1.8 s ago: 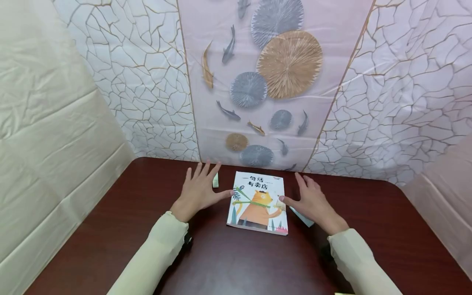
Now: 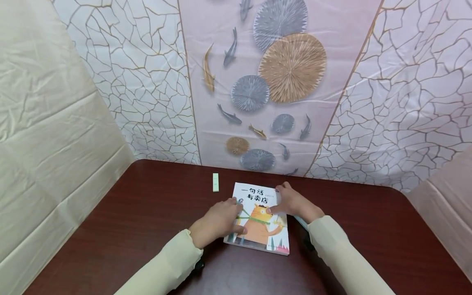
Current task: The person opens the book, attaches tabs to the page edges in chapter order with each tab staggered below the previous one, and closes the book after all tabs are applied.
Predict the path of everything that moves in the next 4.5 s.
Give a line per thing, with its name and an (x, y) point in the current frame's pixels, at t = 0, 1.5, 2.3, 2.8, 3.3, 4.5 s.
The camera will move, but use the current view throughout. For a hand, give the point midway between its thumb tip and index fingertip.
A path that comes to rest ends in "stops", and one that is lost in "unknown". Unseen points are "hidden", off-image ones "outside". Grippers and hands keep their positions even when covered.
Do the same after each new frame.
illustrated children's book: (257, 216) (252, 245) (254, 253) stops
left hand: (248, 219) (239, 256) (240, 262) (241, 264) (241, 258) unknown
right hand: (275, 198) (273, 219) (278, 225) (277, 228) (276, 227) (256, 193)

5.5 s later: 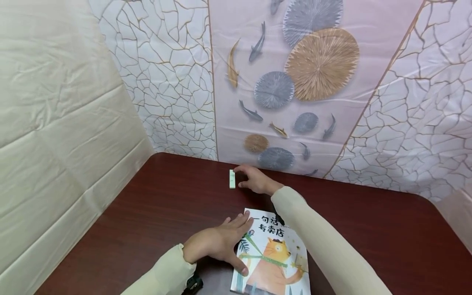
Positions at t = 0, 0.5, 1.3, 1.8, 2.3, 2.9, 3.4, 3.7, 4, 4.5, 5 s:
green sticky tab pad: (232, 179) (233, 180) (264, 191) (276, 195) (276, 195) (304, 204) (324, 212) (332, 216) stops
right hand: (241, 177) (238, 180) (272, 194) (287, 192) (281, 194) (308, 203) (327, 211) (334, 216) (334, 212) (329, 226) (332, 228)

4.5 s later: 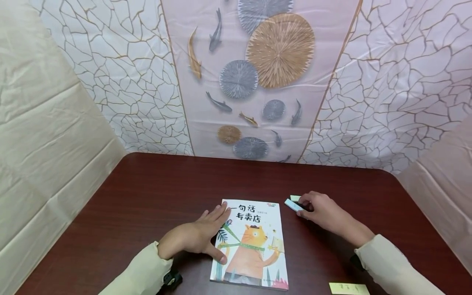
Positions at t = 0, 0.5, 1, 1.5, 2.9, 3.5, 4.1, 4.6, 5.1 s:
blue sticky tab pad: (296, 208) (300, 211) (305, 214) stops
yellow sticky tab pad: (349, 288) (349, 288) (349, 288) (349, 288) (348, 286) (340, 277) (322, 255) (315, 244) (311, 241)
right hand: (302, 208) (304, 210) (308, 213) (310, 215) (351, 286) (344, 278) (326, 255) (318, 243) (315, 240)

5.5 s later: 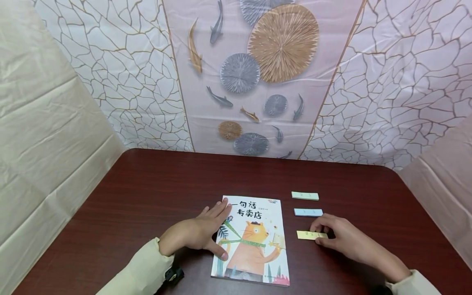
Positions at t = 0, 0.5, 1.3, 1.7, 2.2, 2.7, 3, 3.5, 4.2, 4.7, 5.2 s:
right hand: (316, 235) (316, 235) (315, 206) (291, 213) (266, 203) (265, 208) (265, 206) (265, 205) (267, 194) (270, 190) (272, 189)

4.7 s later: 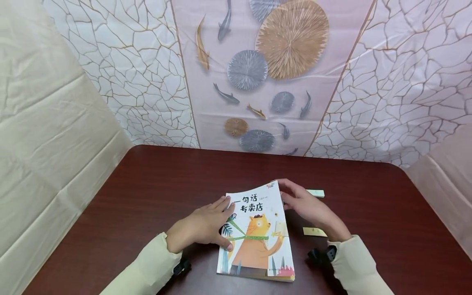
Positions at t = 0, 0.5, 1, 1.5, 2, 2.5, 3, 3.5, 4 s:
illustrated children's book: (255, 233) (255, 233) (253, 234) (233, 234) (224, 230) (229, 230) stops
right hand: (277, 188) (279, 187) (263, 191) (233, 220) (264, 223) (270, 225) (269, 222) (278, 211) (278, 212)

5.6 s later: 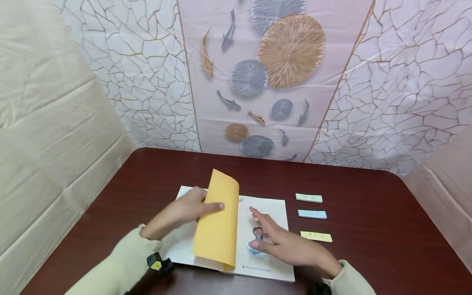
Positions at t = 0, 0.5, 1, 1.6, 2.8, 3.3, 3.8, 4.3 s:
illustrated children's book: (233, 233) (228, 233) (228, 232) (228, 233) (235, 225) (235, 220) stops
left hand: (225, 208) (190, 214) (193, 207) (232, 231) (236, 224) (243, 226) stops
right hand: (255, 223) (272, 226) (272, 226) (272, 225) (279, 214) (279, 208) (277, 204) (290, 179)

